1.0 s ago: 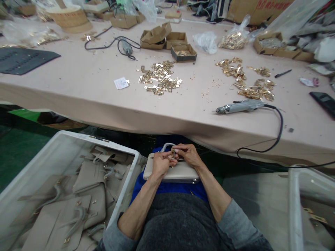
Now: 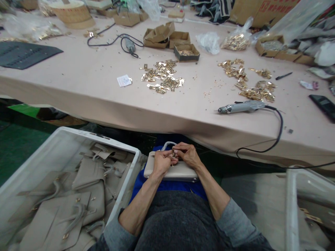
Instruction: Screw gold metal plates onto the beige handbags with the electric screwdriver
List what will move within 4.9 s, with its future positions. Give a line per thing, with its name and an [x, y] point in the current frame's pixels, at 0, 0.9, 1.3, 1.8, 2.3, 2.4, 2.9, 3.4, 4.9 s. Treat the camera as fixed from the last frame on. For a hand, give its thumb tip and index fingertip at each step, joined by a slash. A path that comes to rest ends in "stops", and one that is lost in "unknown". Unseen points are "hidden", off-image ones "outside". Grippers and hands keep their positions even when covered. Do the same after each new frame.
grey electric screwdriver: [242, 107] [242, 107] [242, 106] [261, 109] [255, 96] [250, 95] [248, 94] [250, 95] [204, 139]
beige handbag: [171, 169] [171, 170] [178, 164] [177, 164] [177, 163] [177, 163] [177, 162] [177, 162] [173, 167]
right hand: [175, 151]/[172, 149] [182, 144]/[181, 142] [244, 96]/[267, 96] [265, 101]/[266, 100] [270, 77]/[266, 85] [263, 78]/[261, 84] [254, 79]/[255, 83] [258, 79]/[257, 85] [191, 131]/[194, 131]

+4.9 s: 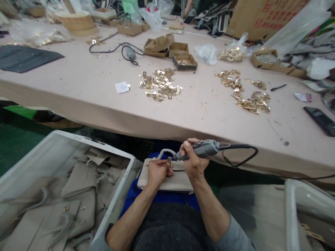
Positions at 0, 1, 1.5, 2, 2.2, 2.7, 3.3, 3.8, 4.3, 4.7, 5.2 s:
grey electric screwdriver: [199, 150] [176, 158] [241, 138] [245, 108] [243, 107] [243, 108] [244, 109] stops
left hand: [172, 162]/[172, 163] [167, 167]/[167, 170] [171, 165]/[171, 163] [171, 162]/[169, 160] stops
right hand: [186, 142]/[189, 142] [159, 157]/[162, 156] [231, 136]/[231, 131] [251, 93]/[252, 99] [250, 94]/[250, 100] [248, 95]/[250, 100] [251, 93]/[251, 102] [250, 96]/[251, 102] [249, 97]/[252, 102] stops

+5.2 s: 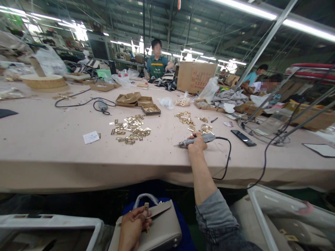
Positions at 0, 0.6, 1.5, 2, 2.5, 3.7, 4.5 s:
grey electric screwdriver: [197, 141] [197, 140] [198, 141] [201, 163] [167, 192] [150, 206] [195, 139]
beige handbag: [150, 227] [150, 227] [150, 227] [148, 227] [145, 236] hidden [150, 236]
right hand: [196, 133]/[198, 135] [196, 133]/[198, 135] [196, 133]/[199, 136] [193, 155]/[197, 157] [156, 186]/[158, 188] [134, 213]/[137, 211] [192, 134]/[196, 134]

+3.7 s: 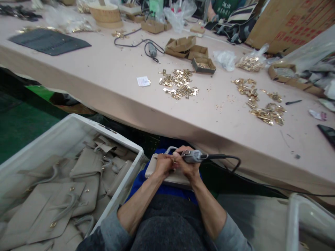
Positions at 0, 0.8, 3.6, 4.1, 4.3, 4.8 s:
grey electric screwdriver: [191, 157] [260, 116] hidden hidden hidden hidden
beige handbag: [50, 211] [50, 211] [50, 211] [50, 205] [51, 202] [52, 196]
right hand: [176, 155]/[179, 155] [259, 108]/[267, 110] [169, 166]/[169, 169] [168, 163]/[169, 166] stops

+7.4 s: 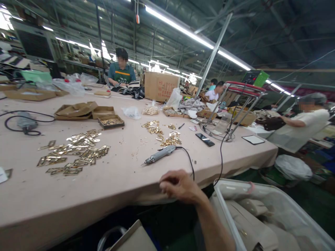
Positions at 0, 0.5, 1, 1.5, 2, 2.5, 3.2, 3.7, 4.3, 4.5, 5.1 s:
gold metal plate: hidden hidden [172, 147] [126, 219] outside outside outside outside outside outside outside
right hand: [161, 184]/[160, 185] [179, 143]/[182, 145] [173, 151]/[173, 148] [128, 222]/[127, 213] outside/[113, 247] outside outside outside outside outside outside

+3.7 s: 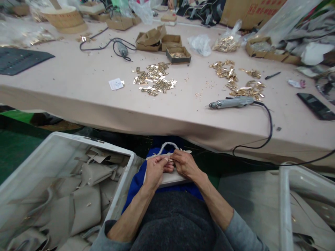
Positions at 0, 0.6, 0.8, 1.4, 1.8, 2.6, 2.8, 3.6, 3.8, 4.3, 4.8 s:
gold metal plate: [171, 161] [171, 159] [172, 159] [173, 160] [172, 158] [174, 154] [174, 154] [174, 155] [174, 156] [171, 154] [170, 150]
left hand: [171, 158]/[171, 158] [170, 157]/[174, 160] [170, 157]/[174, 160] [170, 155]/[174, 156] [173, 157]/[175, 157] [175, 158]/[178, 154] [175, 158]/[178, 156] [175, 157]/[176, 160] [178, 156]/[178, 160] [174, 153]/[173, 154] [171, 155]/[170, 155]
right hand: [174, 158]/[170, 162] [174, 157]/[172, 161] [174, 157]/[175, 163] [174, 154]/[179, 162] [171, 153]/[177, 162] [175, 148]/[177, 158] [175, 148]/[176, 158] [174, 149]/[175, 154] [174, 149]/[176, 156] [169, 147]/[172, 153] [173, 144]/[174, 152]

